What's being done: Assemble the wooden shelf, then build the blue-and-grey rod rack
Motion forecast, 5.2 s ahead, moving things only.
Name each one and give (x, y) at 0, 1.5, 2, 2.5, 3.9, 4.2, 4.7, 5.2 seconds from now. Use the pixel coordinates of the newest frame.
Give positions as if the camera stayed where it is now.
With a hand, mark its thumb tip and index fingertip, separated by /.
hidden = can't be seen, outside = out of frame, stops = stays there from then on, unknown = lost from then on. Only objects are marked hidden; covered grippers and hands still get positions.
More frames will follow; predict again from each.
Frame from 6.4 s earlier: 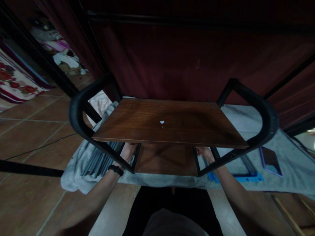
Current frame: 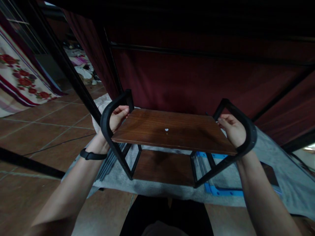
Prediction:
right hand: (216, 117)/(219, 118) (217, 118)/(219, 120) (229, 132)/(227, 130) unknown

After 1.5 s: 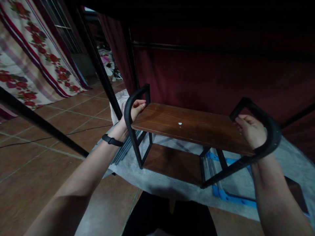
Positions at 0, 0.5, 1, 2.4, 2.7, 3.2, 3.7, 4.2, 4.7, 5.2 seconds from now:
right hand: (235, 118)/(237, 120) (248, 134)/(246, 132) unknown

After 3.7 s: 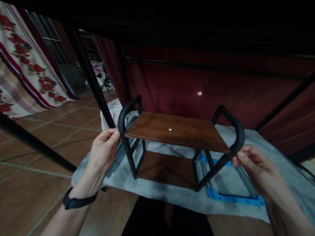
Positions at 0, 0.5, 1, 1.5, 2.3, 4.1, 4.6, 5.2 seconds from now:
right hand: (236, 151)/(235, 155) (239, 153)/(237, 153) (237, 153)/(236, 154) (239, 152)/(239, 160) (237, 152)/(236, 158) (213, 123)/(214, 125) stops

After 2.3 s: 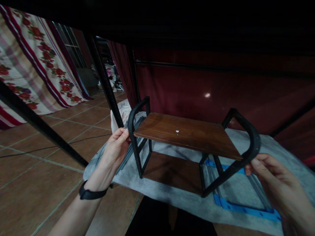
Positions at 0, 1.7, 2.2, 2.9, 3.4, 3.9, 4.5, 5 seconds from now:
right hand: (251, 159)/(249, 165) (224, 126)/(224, 128) (224, 127)/(224, 129) (224, 126)/(225, 130) (225, 125)/(224, 128) (226, 129)/(224, 130) (207, 165)/(208, 166) unknown

